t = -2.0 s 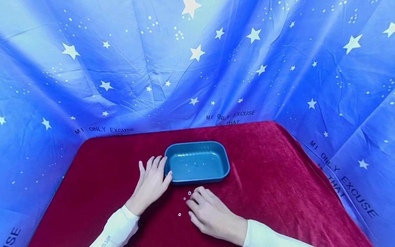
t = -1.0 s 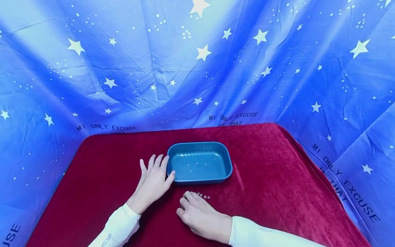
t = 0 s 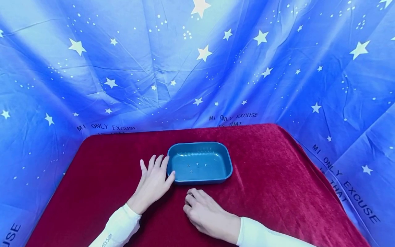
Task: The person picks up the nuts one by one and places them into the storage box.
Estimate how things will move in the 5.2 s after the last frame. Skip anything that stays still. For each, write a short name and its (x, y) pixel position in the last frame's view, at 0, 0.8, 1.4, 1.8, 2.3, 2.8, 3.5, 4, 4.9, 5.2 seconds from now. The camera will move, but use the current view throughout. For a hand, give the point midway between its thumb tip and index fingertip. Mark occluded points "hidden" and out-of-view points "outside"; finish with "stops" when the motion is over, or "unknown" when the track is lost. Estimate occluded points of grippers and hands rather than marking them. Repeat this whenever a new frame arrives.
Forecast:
right hand: (194, 213) (197, 200) (199, 195) (201, 188) (207, 177) (212, 169) (213, 167) (212, 168) (213, 167) (215, 164)

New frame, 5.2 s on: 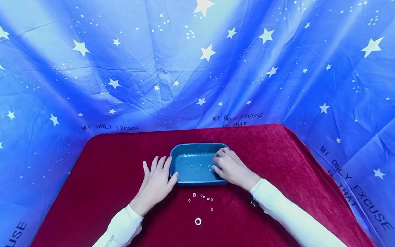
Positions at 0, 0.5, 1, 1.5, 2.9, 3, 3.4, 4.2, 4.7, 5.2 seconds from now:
right hand: (218, 166) (222, 163) (227, 160) (231, 160) (235, 160) (235, 160) unknown

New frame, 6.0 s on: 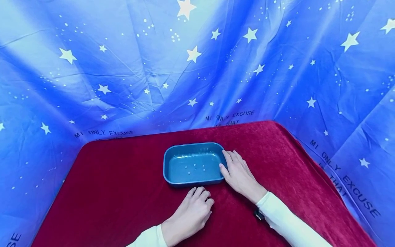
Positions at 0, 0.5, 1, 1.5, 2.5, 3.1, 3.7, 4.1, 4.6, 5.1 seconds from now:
left hand: (216, 208) (213, 207) (209, 207) (210, 208) (215, 208) (206, 190) (193, 173) (188, 165) stops

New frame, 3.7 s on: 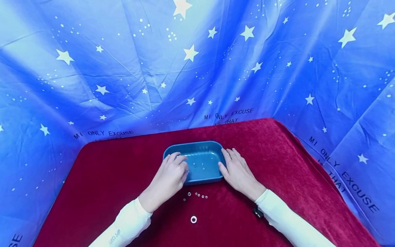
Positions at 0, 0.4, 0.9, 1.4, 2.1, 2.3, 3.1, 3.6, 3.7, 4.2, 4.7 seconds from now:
left hand: (192, 172) (187, 164) (188, 162) (187, 162) (187, 160) (186, 160) (185, 159) (178, 162) (177, 163) (175, 164) (172, 164)

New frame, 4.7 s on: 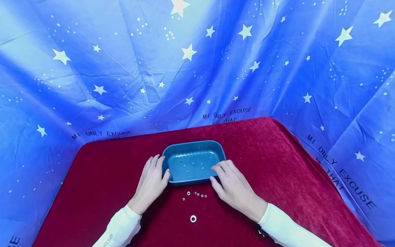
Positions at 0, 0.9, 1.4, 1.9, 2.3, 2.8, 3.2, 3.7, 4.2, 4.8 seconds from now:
right hand: (216, 175) (212, 197) (212, 198) (209, 202) (210, 193) (214, 172) (215, 166) (214, 161) stops

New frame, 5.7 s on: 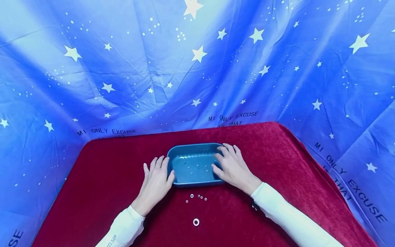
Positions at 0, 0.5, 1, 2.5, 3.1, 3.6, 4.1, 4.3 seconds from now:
left hand: (176, 165) (176, 165) (179, 168) (200, 202) (190, 205) (189, 204) (193, 204) (195, 207)
right hand: (220, 161) (229, 162) (232, 162) unknown

